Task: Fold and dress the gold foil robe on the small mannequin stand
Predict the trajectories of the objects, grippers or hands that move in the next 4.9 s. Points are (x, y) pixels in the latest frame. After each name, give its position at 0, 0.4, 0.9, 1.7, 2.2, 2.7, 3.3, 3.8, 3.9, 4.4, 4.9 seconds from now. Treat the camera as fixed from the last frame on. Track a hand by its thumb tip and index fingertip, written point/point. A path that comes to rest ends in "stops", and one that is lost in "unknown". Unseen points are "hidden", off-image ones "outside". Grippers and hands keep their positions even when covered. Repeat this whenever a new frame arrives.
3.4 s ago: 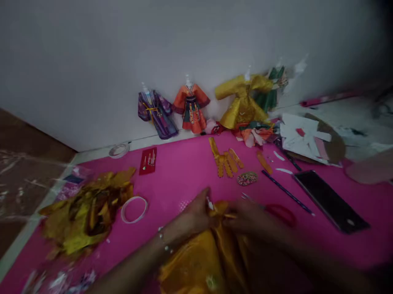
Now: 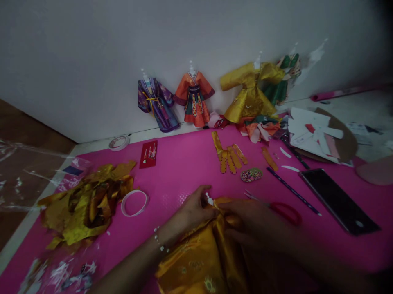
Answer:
gold robe on small white mannequin: (212, 241) (212, 243) (213, 243) (214, 245) (217, 245) (218, 245) (223, 247) (227, 249) (225, 247) (221, 246) (217, 243)
left hand: (218, 212)/(212, 188) (218, 213)/(213, 188) (220, 214)/(213, 187) (227, 227)/(216, 186) (227, 229)/(222, 185) (224, 229)/(218, 185) (219, 239)/(220, 187) (219, 250)/(227, 190) (216, 250)/(225, 188) (213, 245)/(224, 184) (212, 237)/(219, 182)
right hand: (232, 228)/(219, 217) (235, 223)/(229, 219) (228, 218)/(227, 214) (222, 220)/(225, 215) (227, 220)/(229, 215) unknown

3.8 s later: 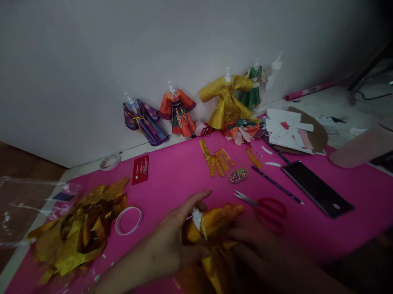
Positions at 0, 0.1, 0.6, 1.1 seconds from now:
gold robe on small white mannequin: (214, 249) (212, 248) (206, 247) (205, 245)
left hand: (207, 252)/(211, 194) (204, 252)/(208, 193) (199, 247)/(206, 189) (199, 241)/(203, 188)
right hand: (231, 249)/(213, 251) (226, 247)/(213, 241) (223, 237)/(214, 238) (217, 245)/(212, 246)

